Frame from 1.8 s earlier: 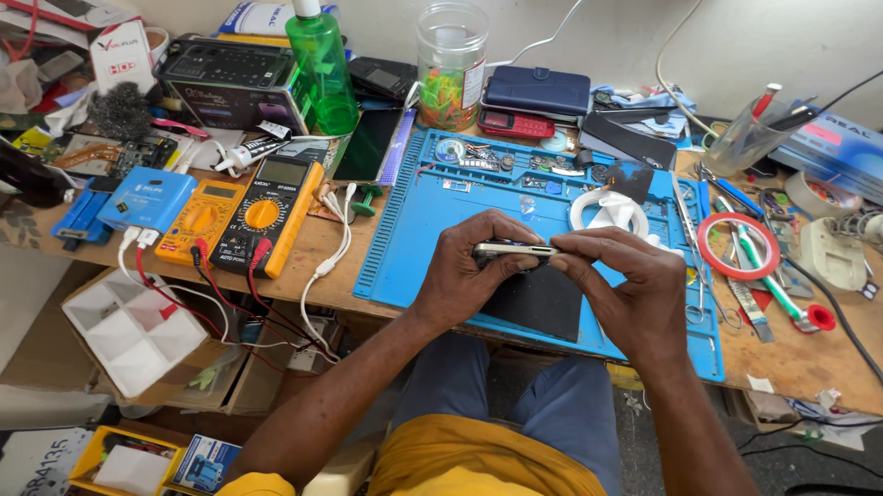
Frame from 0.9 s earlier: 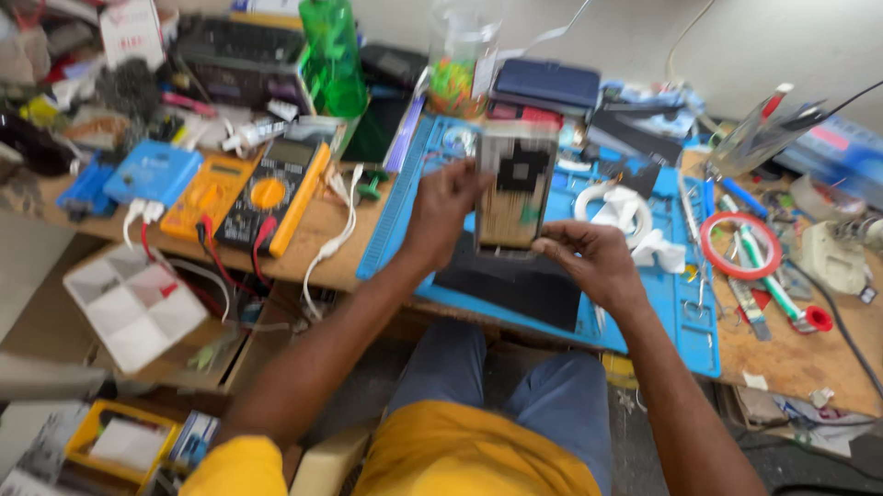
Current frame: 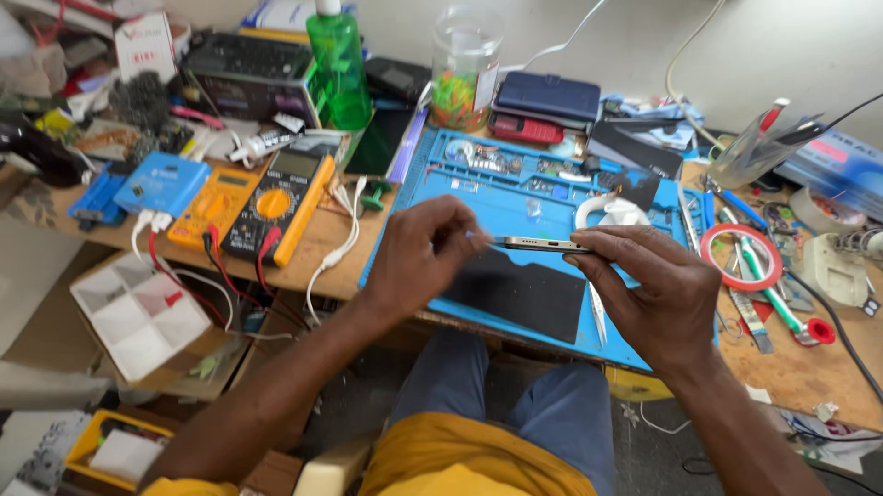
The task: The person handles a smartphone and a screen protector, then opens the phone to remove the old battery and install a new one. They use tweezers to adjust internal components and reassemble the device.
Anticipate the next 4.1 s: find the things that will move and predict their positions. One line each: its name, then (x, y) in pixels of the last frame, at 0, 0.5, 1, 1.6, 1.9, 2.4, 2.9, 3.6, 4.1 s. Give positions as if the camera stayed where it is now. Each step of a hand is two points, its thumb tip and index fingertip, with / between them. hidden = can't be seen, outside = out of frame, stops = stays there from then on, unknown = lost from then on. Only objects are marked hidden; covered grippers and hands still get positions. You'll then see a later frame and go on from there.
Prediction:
smartphone with exposed back: (541, 245) (536, 248) (518, 242) (507, 263) (514, 265) (532, 271) (545, 252) (534, 254) (525, 254)
left hand: (496, 240)/(490, 231) (521, 238)/(522, 221) (467, 233)/(465, 215) (486, 247)/(490, 237) (500, 249)/(503, 240) (504, 253)/(506, 245) (504, 234)/(508, 216) (530, 232)/(533, 210) (524, 234)/(521, 208)
right hand: (577, 257)/(583, 233) (566, 247)/(571, 224) (539, 252)/(541, 231) (520, 270)/(526, 245) (529, 263)/(532, 248) (570, 278)/(579, 261) (596, 257)/(607, 235) (563, 243)/(567, 215) (554, 246)/(542, 219)

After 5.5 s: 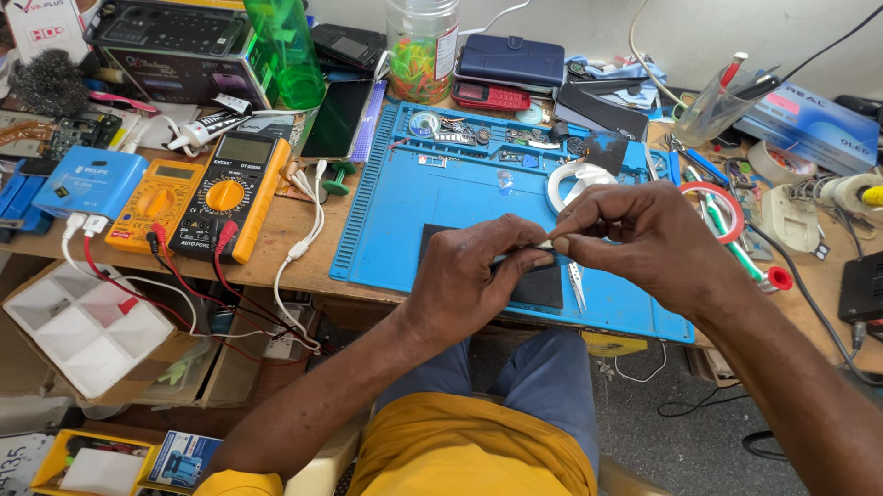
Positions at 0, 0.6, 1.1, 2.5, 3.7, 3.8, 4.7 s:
smartphone with exposed back: (535, 252) (534, 241) (524, 247) (508, 236) stops
silver metal tweezers: (575, 281) (575, 281) (575, 281) (572, 249) (612, 176) (606, 183) (651, 194)
left hand: (543, 255)/(539, 235) (536, 242)/(532, 219) (517, 235)/(520, 222) (502, 214)/(504, 191) (504, 213)/(505, 196) (503, 214)/(504, 195) (506, 207)/(507, 185)
right hand: (561, 250)/(553, 242) (565, 232)/(553, 217) (548, 235)/(543, 215) (579, 271)/(584, 234) (603, 181)/(628, 164) (599, 189)/(624, 172) (624, 201)/(664, 153)

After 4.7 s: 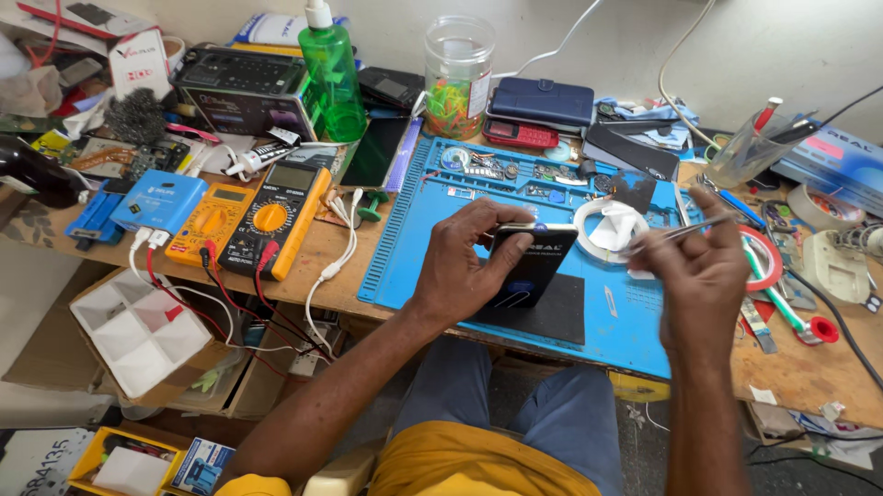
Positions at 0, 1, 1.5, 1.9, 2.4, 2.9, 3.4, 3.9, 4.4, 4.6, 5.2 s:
smartphone with exposed back: (530, 267) (524, 272) (523, 264) (498, 258) (432, 232) (470, 263) (489, 287) (500, 289) (526, 296) (529, 297) (522, 297)
black foam pad: (533, 310) (533, 310) (626, 303) (624, 286) (566, 336) (473, 296) (508, 311) stops
silver metal tweezers: (676, 231) (591, 290) stops
left hand: (529, 237)/(531, 217) (519, 240)/(520, 223) (475, 246)/(480, 222) (449, 242)/(450, 233) (372, 221)/(359, 208) (417, 251)/(415, 241) (474, 278)/(475, 264) (494, 278)/(495, 268) (513, 286)/(514, 276) (521, 289)/(522, 277) (473, 287)/(482, 268)
right hand: (648, 237)/(689, 193) (557, 247)/(557, 228) (535, 270)/(539, 243) (531, 315)/(553, 223) (586, 356)/(566, 318) (492, 322)/(492, 306) (513, 285)/(514, 274) (511, 288)/(514, 273) (540, 300)/(543, 277) (549, 301)/(551, 282) (575, 311)/(576, 292)

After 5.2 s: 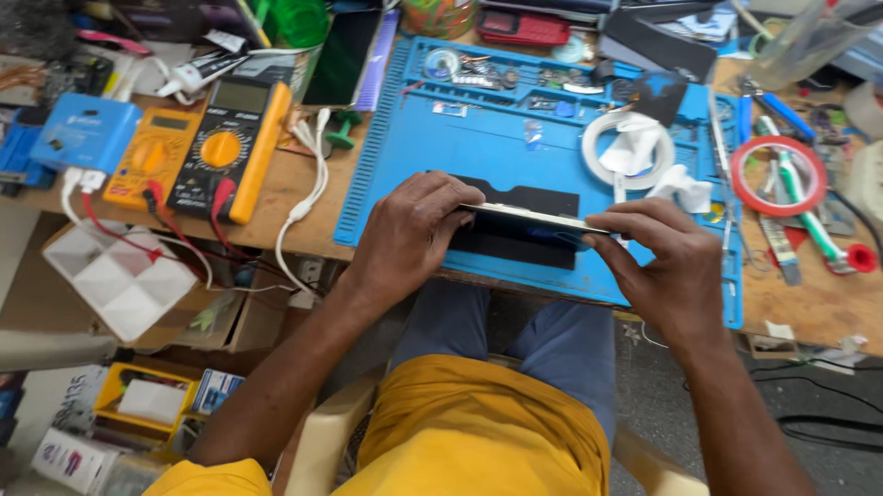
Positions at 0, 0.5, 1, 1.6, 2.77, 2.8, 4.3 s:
smartphone with exposed back: (527, 225) (496, 226) (497, 224) (502, 236) (496, 227) stops
left hand: (468, 214)/(478, 191) (449, 268)/(458, 230) (477, 289)/(478, 221) (472, 250)/(485, 221) (486, 265)/(483, 252) (485, 265)/(483, 251) (468, 289)/(486, 242)
right hand: (590, 238)/(594, 215) (547, 273)/(550, 245) (509, 315)/(531, 233) (534, 276)/(532, 237) (528, 273)/(532, 254) (528, 272)/(531, 253) (536, 280)/(530, 254)

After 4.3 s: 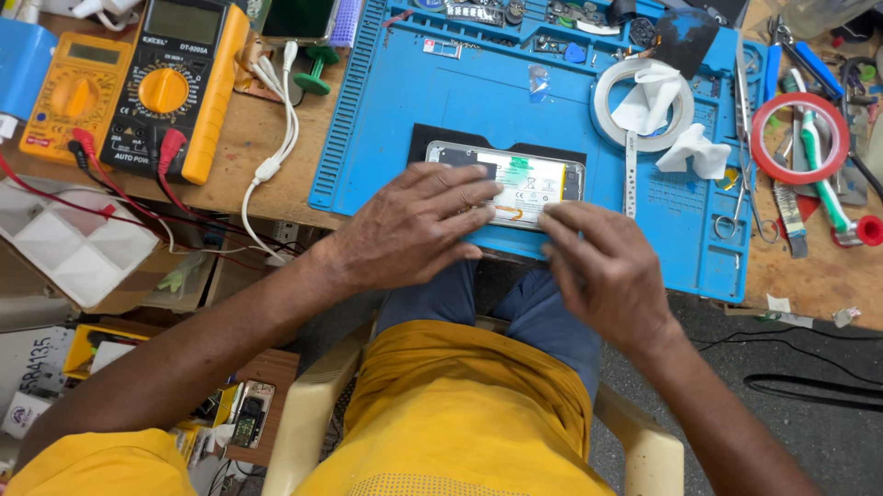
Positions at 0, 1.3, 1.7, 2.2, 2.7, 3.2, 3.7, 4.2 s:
left hand: (473, 255)/(495, 204) (494, 214)/(501, 183) (494, 212)/(499, 186) (487, 199)/(509, 138) (501, 213)/(514, 157) (458, 202)/(477, 143) (454, 222)/(473, 162) (441, 233)/(454, 179)
right hand: (549, 248)/(545, 219) (538, 241)/(540, 188) (542, 227)/(543, 199) (555, 211)/(553, 164) (522, 244)/(529, 159) (517, 267)/(535, 172) (514, 258)/(528, 177) (529, 236)/(535, 188)

